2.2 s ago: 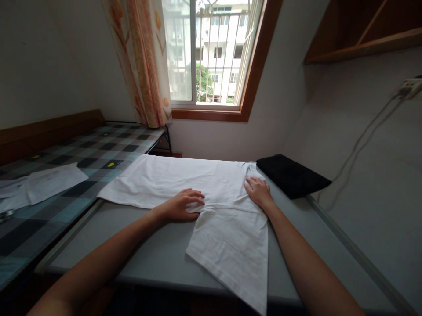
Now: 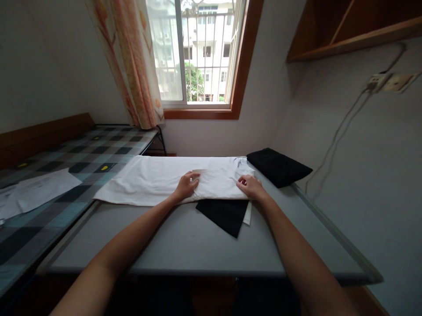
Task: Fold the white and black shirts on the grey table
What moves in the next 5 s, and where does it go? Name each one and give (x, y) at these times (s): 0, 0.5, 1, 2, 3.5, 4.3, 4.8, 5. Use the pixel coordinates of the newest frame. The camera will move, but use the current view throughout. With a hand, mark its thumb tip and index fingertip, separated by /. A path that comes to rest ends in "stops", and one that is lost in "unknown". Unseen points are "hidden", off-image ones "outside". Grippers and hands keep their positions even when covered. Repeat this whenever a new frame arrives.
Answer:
white T-shirt: (178, 178) (177, 178) (177, 178) (178, 178) (181, 179) (182, 179) (180, 185) (180, 189)
black T-shirt: (224, 213) (224, 213) (224, 213) (224, 213) (224, 213) (224, 213) (228, 227) (230, 234)
left hand: (198, 180)/(201, 176) (198, 180)/(198, 175) (198, 183)/(198, 176) (198, 200)/(204, 200) (121, 197)/(135, 183) (132, 193)/(144, 184) (124, 208)/(137, 197) (117, 215)/(135, 200)
right hand: (237, 183)/(238, 183) (237, 181)/(236, 176) (239, 180)/(239, 179) (242, 187)/(245, 185) (245, 191)/(243, 192) (243, 195)/(233, 186) (251, 205)/(238, 196) (254, 209)/(241, 198)

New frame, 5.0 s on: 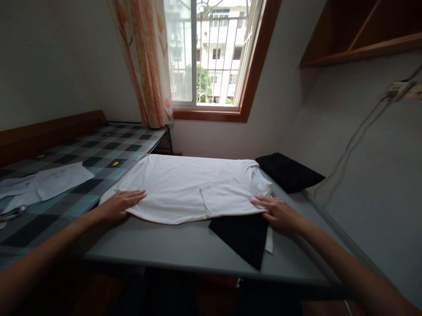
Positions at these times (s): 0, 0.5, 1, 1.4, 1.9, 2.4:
white T-shirt: (191, 188) (190, 184) (192, 170) (196, 171) (199, 171) (198, 176)
black T-shirt: (241, 235) (208, 201) (208, 201) (208, 201) (208, 201) (207, 210)
left hand: (130, 209)/(146, 196) (103, 184)/(103, 184) (124, 151)/(119, 152) (173, 167)/(174, 164) (191, 187)/(195, 177) (191, 195)/(194, 185)
right hand: (264, 213)/(250, 201) (269, 201)/(264, 201) (256, 168)/(255, 169) (248, 170)/(249, 169) (228, 190)/(228, 180) (231, 198)/(231, 186)

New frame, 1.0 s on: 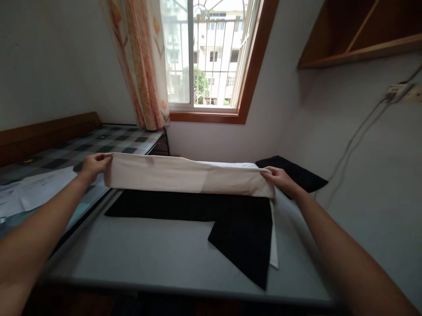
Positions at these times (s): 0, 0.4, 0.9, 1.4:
white T-shirt: (189, 176) (194, 176) (197, 177) (196, 182)
black T-shirt: (208, 211) (208, 211) (208, 211) (206, 220)
left hand: (115, 156)/(111, 157) (169, 172)/(170, 169) (188, 194)/(192, 183) (188, 203)/(191, 192)
right hand: (257, 173)/(256, 174) (248, 175)/(249, 173) (228, 196)/(227, 186) (231, 206)/(231, 192)

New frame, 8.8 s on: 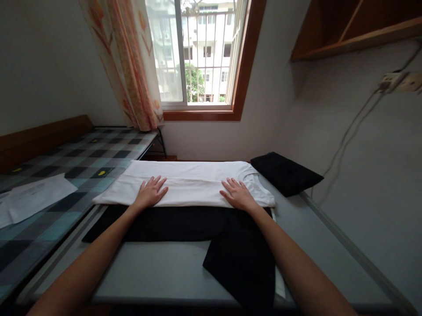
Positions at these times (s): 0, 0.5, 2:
left hand: (167, 188)/(166, 180) (167, 189)/(166, 179) (120, 187)/(115, 183)
right hand: (221, 192)/(222, 182) (223, 192)/(225, 181) (250, 189)/(249, 186)

